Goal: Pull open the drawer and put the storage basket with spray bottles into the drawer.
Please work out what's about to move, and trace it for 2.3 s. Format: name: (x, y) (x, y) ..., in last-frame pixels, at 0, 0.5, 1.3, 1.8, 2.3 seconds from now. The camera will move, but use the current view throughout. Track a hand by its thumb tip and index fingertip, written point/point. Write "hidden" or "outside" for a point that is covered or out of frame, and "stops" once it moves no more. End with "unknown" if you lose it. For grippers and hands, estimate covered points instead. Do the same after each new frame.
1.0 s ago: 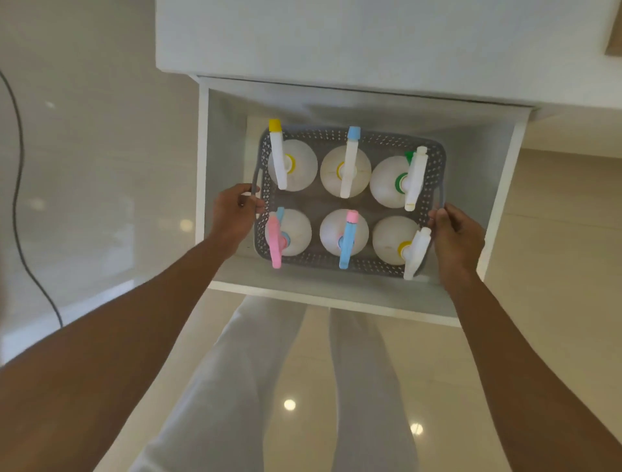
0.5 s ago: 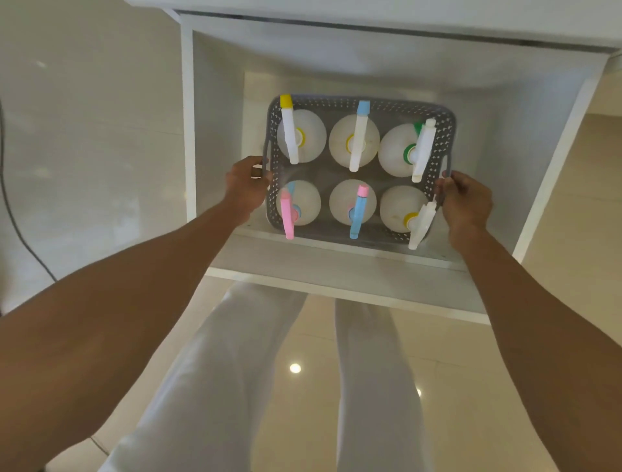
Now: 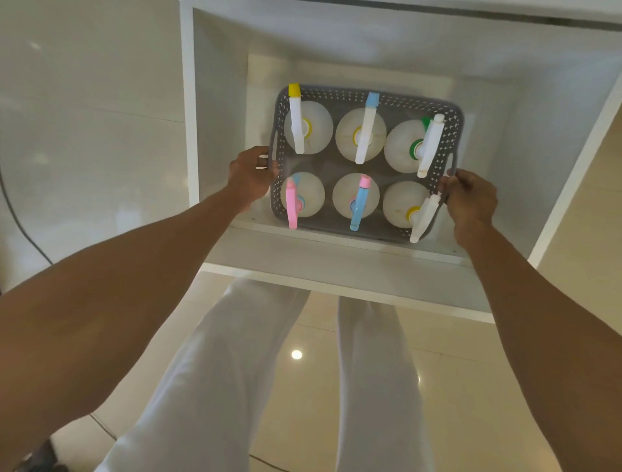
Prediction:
white drawer: (374, 164) (374, 164) (373, 149) (379, 119) (381, 107)
left hand: (274, 169)/(277, 155) (268, 234)/(265, 198) (284, 300)/(283, 248) (269, 247)/(290, 190) (279, 183)/(298, 119)
right hand: (449, 181)/(439, 177) (419, 283)/(433, 262) (380, 307)/(409, 260) (403, 265)/(428, 199) (417, 204)/(450, 125)

